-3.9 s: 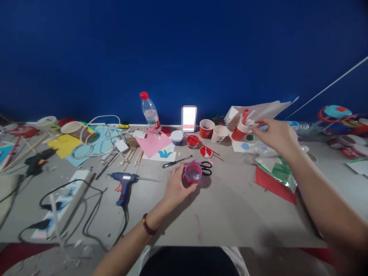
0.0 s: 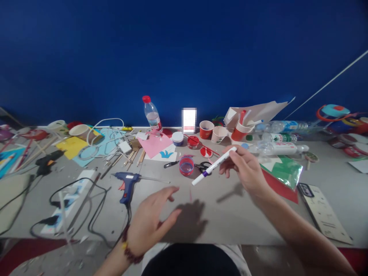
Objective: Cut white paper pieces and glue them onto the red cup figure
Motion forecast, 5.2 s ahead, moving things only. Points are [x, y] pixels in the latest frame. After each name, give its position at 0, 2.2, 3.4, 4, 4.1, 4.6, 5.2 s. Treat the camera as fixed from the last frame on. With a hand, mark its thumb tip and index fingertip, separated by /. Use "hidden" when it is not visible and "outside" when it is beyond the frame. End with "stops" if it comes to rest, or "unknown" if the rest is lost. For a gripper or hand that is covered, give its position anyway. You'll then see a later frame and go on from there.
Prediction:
white acrylic marker with purple band: [215, 165] [204, 177] [223, 230] [229, 238] [228, 239] [219, 252] [244, 192]
white marker cap: [198, 179] [186, 192] [195, 232] [197, 237] [196, 237] hidden hidden
left hand: [177, 216]/[179, 198] [186, 193]/[190, 198] [190, 227]/[184, 230] [196, 238]/[187, 236] [199, 240]/[191, 234] [189, 235]/[180, 243] [153, 180]/[151, 187]

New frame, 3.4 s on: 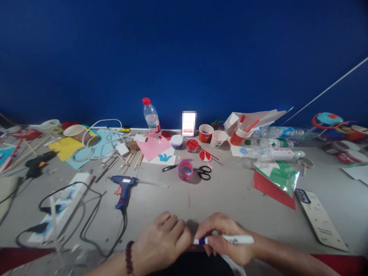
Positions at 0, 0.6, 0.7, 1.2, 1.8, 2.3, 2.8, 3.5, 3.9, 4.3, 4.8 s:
red cup figure with purple rim: [185, 170] [185, 170] [185, 170] [185, 170] [185, 170] [185, 170] [186, 172] [185, 171] [194, 169] [187, 167] [188, 168]
white acrylic marker with purple band: [224, 240] [231, 249] [230, 250] [221, 265] [244, 200] [207, 188] [201, 188] [205, 182] [220, 176] [222, 182] [217, 177]
left hand: [190, 236]/[184, 239] [197, 249]/[187, 246] [200, 251]/[191, 244] [189, 246]/[180, 254] [152, 186]/[150, 193] [160, 164]/[159, 166] [161, 161]/[159, 161] [187, 187]/[185, 164] [199, 186]/[198, 168] [191, 177]/[190, 169] [195, 177]/[186, 170]
right hand: [210, 242]/[195, 241] [210, 249]/[196, 243] [210, 250]/[194, 242] outside/[187, 272] [232, 196]/[223, 193] [199, 182]/[191, 178] [197, 180]/[187, 179] [195, 179]/[188, 178] [206, 171]/[201, 169] [213, 176]/[207, 167] [207, 174]/[206, 173]

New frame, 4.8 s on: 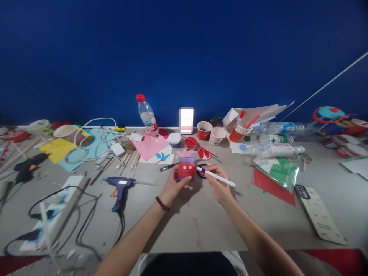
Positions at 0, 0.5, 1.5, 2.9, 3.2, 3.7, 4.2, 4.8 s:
white acrylic marker with purple band: [216, 176] [215, 178] [214, 179] [215, 177] [216, 178] [212, 182] stops
right hand: [206, 174]/[205, 172] [204, 175]/[203, 173] [203, 174]/[203, 174] [205, 174]/[204, 173] [205, 175]/[205, 173] [201, 179]/[201, 178] stops

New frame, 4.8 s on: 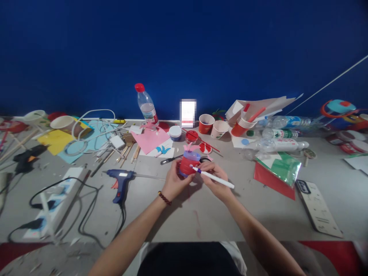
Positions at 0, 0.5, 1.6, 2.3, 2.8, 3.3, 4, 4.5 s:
white acrylic marker with purple band: [214, 177] [217, 175] [219, 175] [218, 174] [220, 175] [221, 174] [216, 178] [217, 178]
right hand: [202, 173]/[202, 173] [206, 171]/[206, 169] [208, 170]/[208, 169] [207, 169]/[207, 167] [208, 169]/[208, 168] [211, 170]/[211, 168] [202, 174]/[203, 173] [204, 174]/[204, 174]

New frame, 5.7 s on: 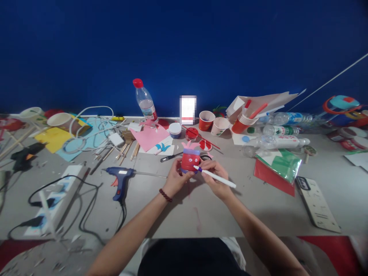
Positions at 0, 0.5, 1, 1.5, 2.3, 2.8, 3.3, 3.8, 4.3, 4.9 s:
red cup figure with purple rim: [190, 160] [191, 160] [191, 160] [191, 160] [196, 166] [198, 164] [192, 165] stops
white acrylic marker with purple band: [216, 176] [216, 178] [217, 178] [217, 177] [221, 161] [221, 167] [208, 171] [216, 171] [231, 167] [219, 174]
white marker cap: hidden hidden hidden hidden hidden hidden hidden hidden [177, 162] [185, 169]
left hand: [196, 171]/[186, 161] [196, 171]/[186, 162] [195, 170]/[187, 162] [195, 170]/[187, 162] [201, 180]/[192, 163] [194, 180]/[184, 153] [158, 153]/[157, 150] [157, 153]/[158, 152] [180, 164]/[176, 162] [188, 171]/[186, 169]
right hand: [203, 172]/[203, 171] [203, 172]/[203, 172] [205, 171]/[205, 172] [205, 172]/[205, 171] [209, 163]/[214, 152] [202, 169]/[213, 151] [194, 176]/[203, 157] [200, 174]/[211, 154] [232, 159]/[220, 155] [213, 168]/[212, 172]

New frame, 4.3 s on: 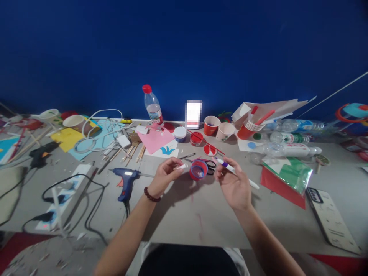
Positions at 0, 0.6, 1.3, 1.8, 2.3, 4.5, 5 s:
white acrylic marker with purple band: [237, 173] [224, 180] [220, 182] [229, 209] [244, 258] [283, 114] [266, 122]
white marker cap: [182, 166] [190, 174] [194, 180] hidden hidden hidden hidden
left hand: [185, 168]/[181, 166] [193, 176]/[190, 173] [197, 180]/[197, 179] unknown
right hand: [238, 166]/[226, 161] [218, 174]/[217, 178] [211, 177]/[212, 181] unknown

